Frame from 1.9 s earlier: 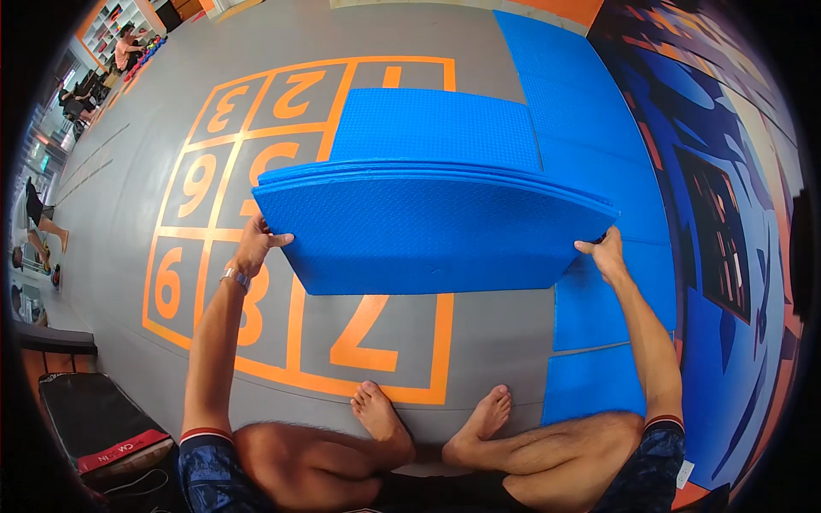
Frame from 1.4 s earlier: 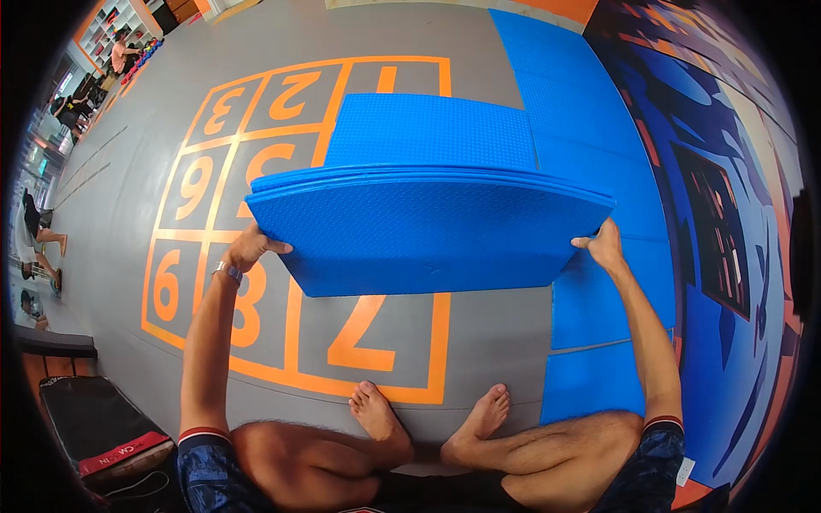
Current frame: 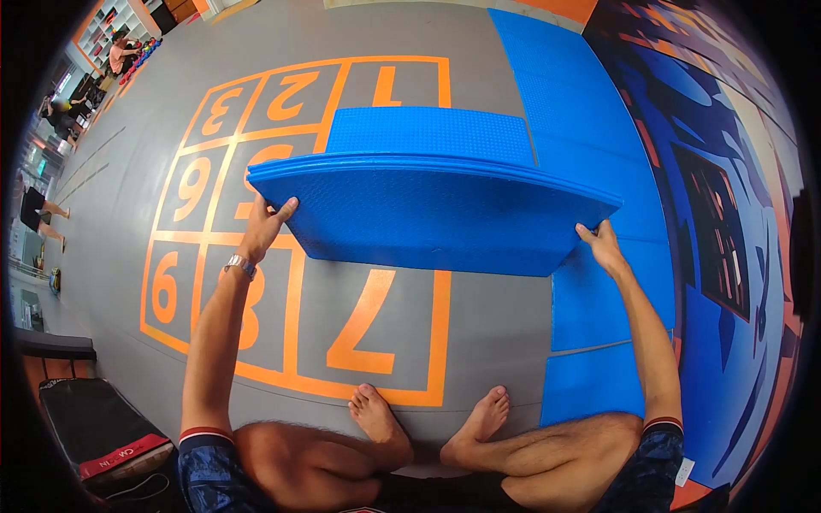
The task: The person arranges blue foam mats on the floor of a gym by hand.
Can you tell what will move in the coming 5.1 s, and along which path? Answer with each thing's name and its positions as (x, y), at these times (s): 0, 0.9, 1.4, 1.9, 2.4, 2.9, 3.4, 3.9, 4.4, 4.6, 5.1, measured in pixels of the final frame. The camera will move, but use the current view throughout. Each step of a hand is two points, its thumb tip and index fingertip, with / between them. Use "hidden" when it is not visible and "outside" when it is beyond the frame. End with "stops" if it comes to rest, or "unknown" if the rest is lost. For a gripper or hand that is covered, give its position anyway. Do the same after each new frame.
folding blue foam mat: (432, 205) (433, 210) (431, 236) (431, 255) (428, 278) (421, 302) (422, 304) (423, 293) (438, 225) (444, 198) (524, 113)
left hand: (296, 199)/(281, 187) (296, 190)/(291, 186) (303, 207)/(291, 200) (310, 237)/(296, 225) (306, 266)/(301, 250) (304, 295)/(296, 272) (303, 299)/(299, 283) (306, 284)/(302, 266) (335, 220)/(321, 181) (341, 196)/(326, 158) (348, 117)/(325, 67)
right hand: (578, 227)/(590, 210) (584, 219)/(599, 195) (575, 230)/(591, 210) (563, 253)/(574, 228) (551, 279)/(561, 247) (538, 305)/(549, 273) (540, 304)/(552, 275) (539, 293)/(546, 272) (544, 237)/(556, 205) (548, 213)/(565, 178) (650, 188)/(661, 157)

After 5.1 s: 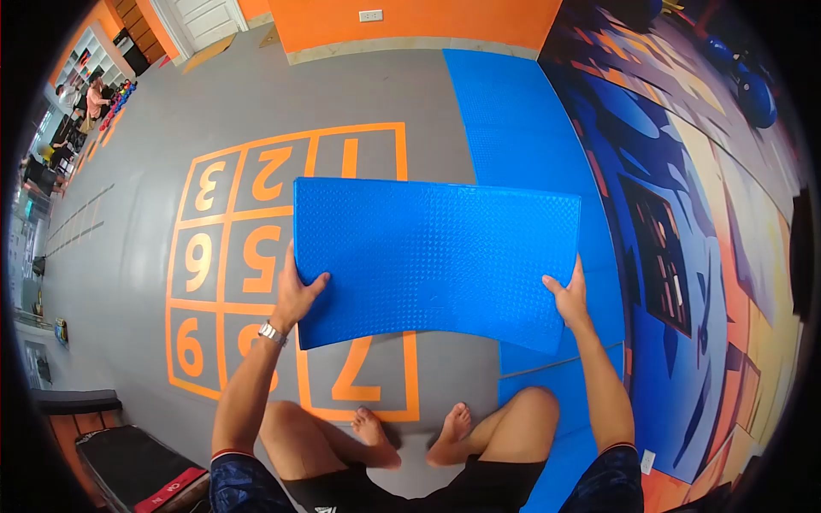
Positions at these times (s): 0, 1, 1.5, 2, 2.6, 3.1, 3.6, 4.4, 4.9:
left hand: (325, 277)/(302, 238) outside unknown

